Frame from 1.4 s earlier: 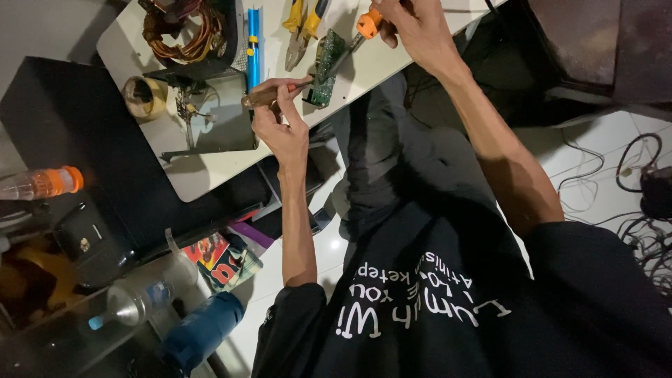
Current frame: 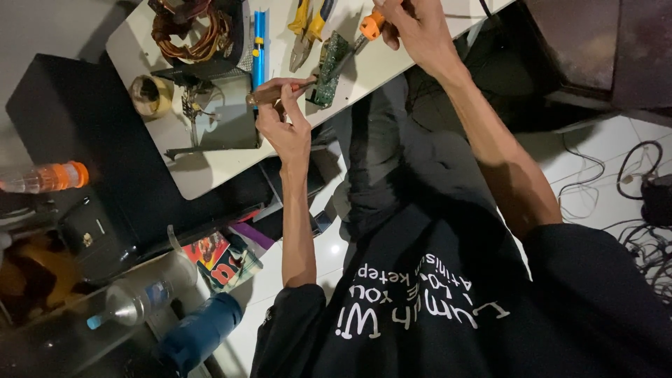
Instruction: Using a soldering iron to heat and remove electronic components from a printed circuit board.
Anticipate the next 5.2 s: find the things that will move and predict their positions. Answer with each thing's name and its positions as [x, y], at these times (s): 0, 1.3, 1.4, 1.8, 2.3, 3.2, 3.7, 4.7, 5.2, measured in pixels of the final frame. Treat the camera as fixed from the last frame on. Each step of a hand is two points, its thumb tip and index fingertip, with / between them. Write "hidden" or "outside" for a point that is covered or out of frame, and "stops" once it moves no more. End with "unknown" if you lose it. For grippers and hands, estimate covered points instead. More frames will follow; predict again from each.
right hand: [387, 9]/[386, 21] [382, 11]/outside [382, 11]/[369, 1] [381, 11]/[370, 4] [381, 9]/[370, 6] [390, 24]/[376, 23] [392, 19]/outside [390, 15]/outside [396, 30]/[377, 26]

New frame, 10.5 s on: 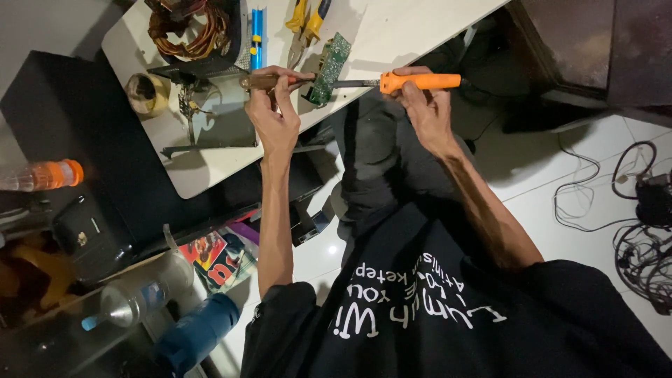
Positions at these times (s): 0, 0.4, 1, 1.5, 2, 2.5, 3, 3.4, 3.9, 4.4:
right hand: [410, 85]/[397, 75] [405, 80]/[394, 75] [405, 85]/[397, 74] [401, 90]/[395, 80] [398, 97]/[395, 86] [400, 91]/[395, 81] [410, 90]/[400, 81] [408, 88]/[399, 77] [407, 89]/[400, 78] [397, 91]/[392, 82]

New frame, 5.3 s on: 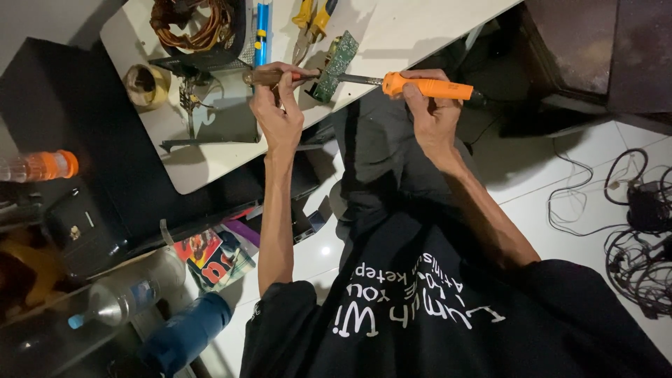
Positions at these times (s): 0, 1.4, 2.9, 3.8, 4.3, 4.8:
brown-handled screwdriver: [273, 77] [276, 82] [280, 86] stops
left hand: [285, 76]/[293, 72] [288, 80]/[297, 76] [293, 81]/[301, 79] [293, 83]/[305, 80] stops

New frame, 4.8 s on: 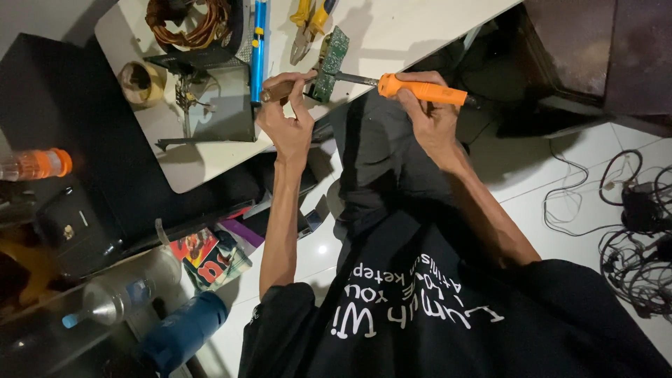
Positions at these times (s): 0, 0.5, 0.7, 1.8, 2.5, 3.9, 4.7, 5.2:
left hand: [297, 84]/[306, 77] [296, 83]/[302, 78] [298, 84]/[301, 78] [296, 85]/[298, 78] [295, 85]/[300, 77] [297, 80]/[294, 72] stops
right hand: [402, 89]/[399, 80] [399, 88]/[396, 79] [399, 86]/[394, 85] [401, 96]/[400, 79] [411, 87]/[405, 77] [412, 76]/[405, 77] stops

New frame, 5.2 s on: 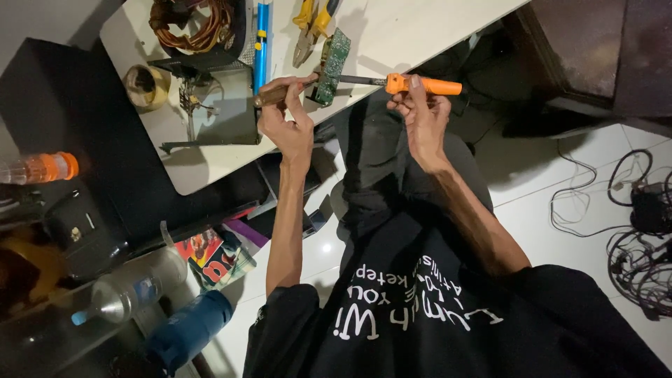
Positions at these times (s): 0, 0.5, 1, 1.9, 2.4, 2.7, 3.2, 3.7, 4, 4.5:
right hand: [413, 77]/[408, 81] [413, 76]/[409, 80] [415, 73]/[412, 83] [411, 79]/[407, 88] [413, 77]/[409, 83] [409, 75]/[404, 80] [408, 78]/[405, 78] [404, 76]/[398, 85] [404, 78]/[398, 88] [394, 85]/[393, 90]

